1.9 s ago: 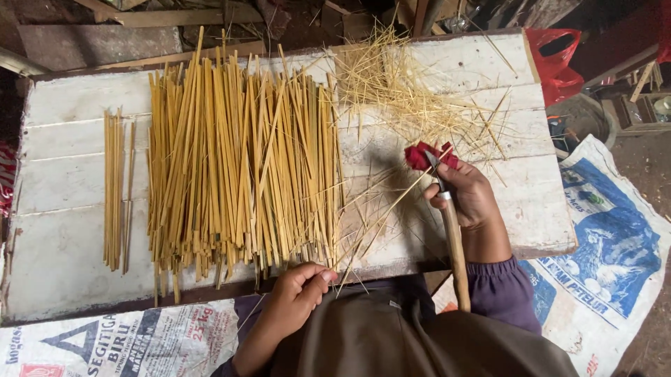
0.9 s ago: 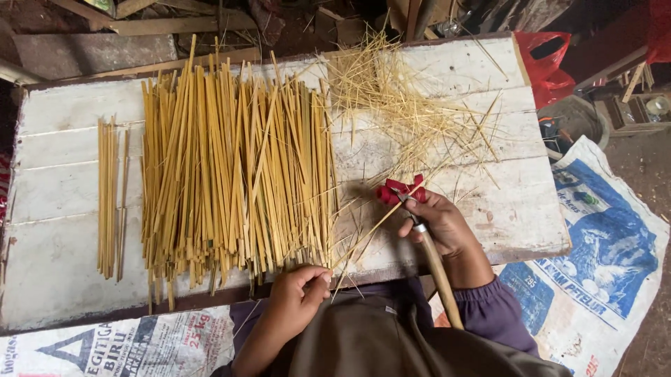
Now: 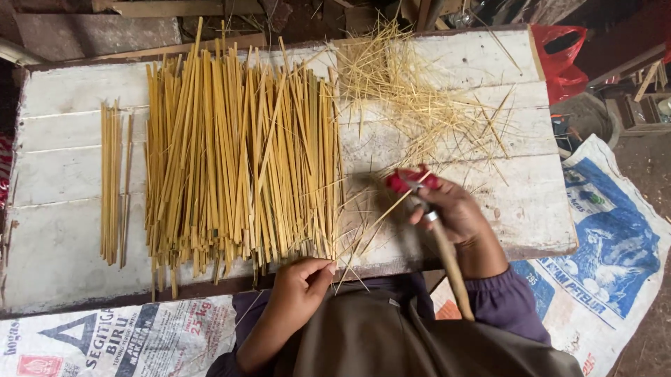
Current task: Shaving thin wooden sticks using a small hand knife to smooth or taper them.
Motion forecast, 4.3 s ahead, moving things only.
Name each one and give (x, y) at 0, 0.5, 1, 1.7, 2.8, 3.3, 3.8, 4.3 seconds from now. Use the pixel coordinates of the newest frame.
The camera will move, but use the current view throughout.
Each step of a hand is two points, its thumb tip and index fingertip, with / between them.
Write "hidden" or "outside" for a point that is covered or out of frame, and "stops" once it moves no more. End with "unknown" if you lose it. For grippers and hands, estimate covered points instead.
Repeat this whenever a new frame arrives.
small knife with long wooden handle: (442, 245) (433, 257) (431, 249) (391, 280) (463, 229) (490, 228) (465, 235) (424, 208)
thin wooden stick: (382, 217) (377, 221) (353, 230) (344, 243) (382, 217) (441, 188) (431, 193) hidden
left hand: (333, 268)/(336, 265) (327, 266)/(331, 264) (329, 258)/(330, 257) (338, 252)/(339, 248) (325, 268)/(326, 267) (333, 251)/(330, 261) (356, 247)/(358, 230) (215, 273)/(217, 266)
right hand: (420, 192)/(403, 179) (407, 207)/(410, 205) (414, 197)/(403, 186) (360, 242)/(349, 229) (455, 175)/(448, 161) (496, 168)/(487, 151) (462, 177)/(462, 175) (404, 145)/(396, 129)

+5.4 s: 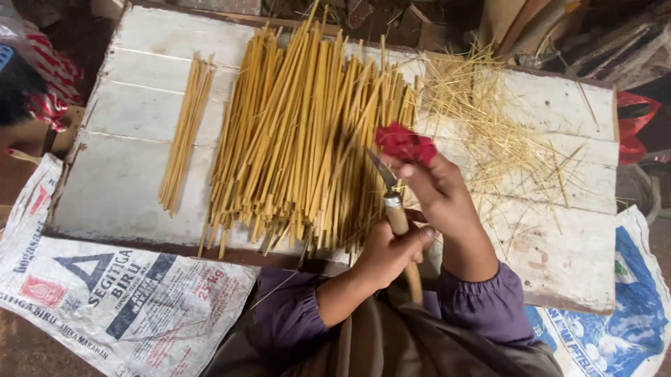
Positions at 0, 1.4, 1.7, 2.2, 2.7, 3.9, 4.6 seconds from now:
small knife with long wooden handle: (398, 223) (410, 226) (466, 226) (525, 240) (529, 134) (512, 307) (448, 311)
thin wooden stick: hidden hidden hidden hidden hidden (485, 228) (431, 223)
pile of wood shavings: (484, 120) (484, 120) (484, 120) (486, 121) (474, 78) (482, 85) (482, 85)
left hand: (429, 231)/(426, 232) (404, 200)/(413, 188) (479, 269)/(451, 206) (433, 222)/(431, 220) (433, 124)/(432, 105) (439, 244)/(445, 232) (394, 258)/(393, 252)
right hand: (393, 162)/(384, 141) (463, 222)/(460, 194) (455, 204)/(459, 190) (504, 193)/(514, 193) (522, 89)/(532, 84) (512, 235)/(492, 215) (412, 248)/(392, 234)

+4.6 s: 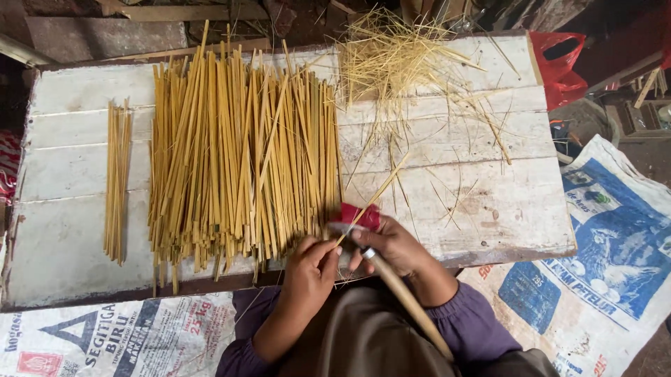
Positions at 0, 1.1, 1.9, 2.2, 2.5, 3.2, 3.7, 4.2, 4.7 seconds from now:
small knife with long wooden handle: (398, 288) (450, 233) (414, 253) (404, 269) (445, 225) (391, 274) (393, 270) (416, 249) (437, 230)
left hand: (338, 250)/(337, 244) (324, 258)/(327, 248) (334, 259)/(337, 254) (328, 250)/(333, 241) (330, 262)/(333, 254) (326, 252)/(326, 245) (325, 249)/(330, 239) (329, 254)/(330, 240) (328, 258)/(329, 251)
right hand: (351, 236)/(334, 226) (425, 159)/(414, 145) (379, 207)/(364, 199) (370, 222)/(364, 197) (418, 166)/(405, 144) (349, 230)/(341, 191) (360, 229)/(347, 189) (384, 203)/(374, 173) (414, 168)/(400, 145)

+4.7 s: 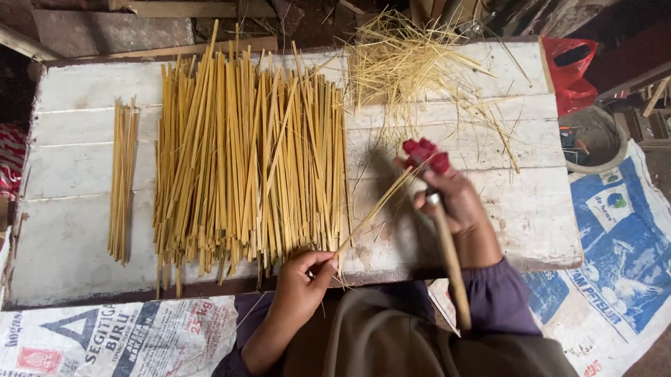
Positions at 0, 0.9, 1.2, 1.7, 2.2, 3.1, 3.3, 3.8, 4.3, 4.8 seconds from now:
small knife with long wooden handle: (446, 239) (401, 278) (400, 284) (391, 286) (405, 273) (419, 259) (382, 287) (410, 265) (384, 286) (455, 229)
thin wooden stick: (375, 212) (364, 215) (368, 215) (365, 216) (368, 215) (355, 210) (361, 216) (369, 214) (365, 209) (370, 214)
right hand: (424, 175)/(410, 151) (369, 242)/(349, 210) (359, 253)/(343, 240) (356, 255)/(339, 237) (376, 232)/(360, 214) (399, 212)/(386, 188) (345, 246)/(338, 247) (380, 214)/(365, 192) (348, 248)/(341, 248) (450, 166)/(447, 142)

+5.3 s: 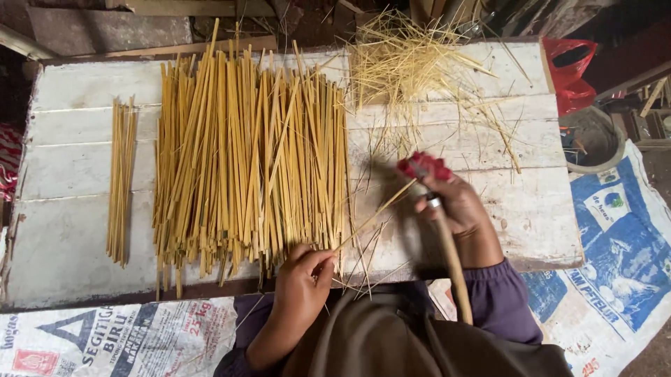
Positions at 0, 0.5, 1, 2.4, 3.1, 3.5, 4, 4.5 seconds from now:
small knife with long wooden handle: (447, 241) (441, 248) (387, 283) (407, 281) (446, 269) (458, 263) (426, 265) (445, 247)
thin wooden stick: (372, 218) (369, 223) (362, 216) (356, 246) (313, 222) (386, 233) (371, 230) (374, 233)
left hand: (333, 261)/(333, 253) (334, 265)/(333, 254) (331, 249)/(329, 238) (351, 255)/(350, 250) (329, 222)/(332, 217) (343, 282)/(344, 263) (334, 274)/(337, 271) (340, 276)/(341, 275)
right hand: (426, 181)/(417, 159) (418, 194)/(403, 182) (355, 244)/(340, 229) (378, 243)/(367, 233) (441, 213)/(424, 200) (447, 203)/(430, 194) (399, 206)/(384, 187) (425, 192)/(424, 161)

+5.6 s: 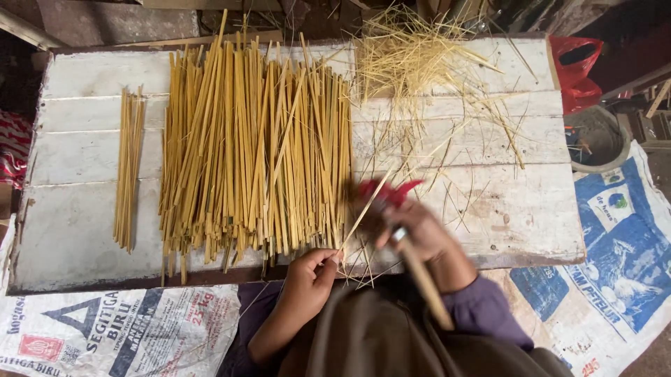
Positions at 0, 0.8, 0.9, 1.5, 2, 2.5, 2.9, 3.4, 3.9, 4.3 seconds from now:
small knife with long wooden handle: (414, 264) (443, 233) (392, 275) (398, 270) (385, 275) (416, 253) (449, 229) (419, 243) (385, 268) (418, 239)
left hand: (336, 258)/(342, 253) (335, 266)/(336, 261) (336, 260)/(337, 254) (332, 258)/(337, 253) (329, 259)/(331, 252) (325, 258)/(327, 254) (327, 260)/(326, 256) (325, 254)/(325, 253) (329, 248)/(327, 244) (326, 248)/(324, 248)
right hand: (383, 218)/(394, 227) (425, 174)/(408, 154) (362, 238)/(346, 236) (364, 230)/(345, 211) (356, 241)/(343, 235) (388, 206)/(384, 204) (431, 170)/(418, 146) (397, 193)/(378, 171) (356, 227)/(339, 209) (397, 192)/(384, 162)

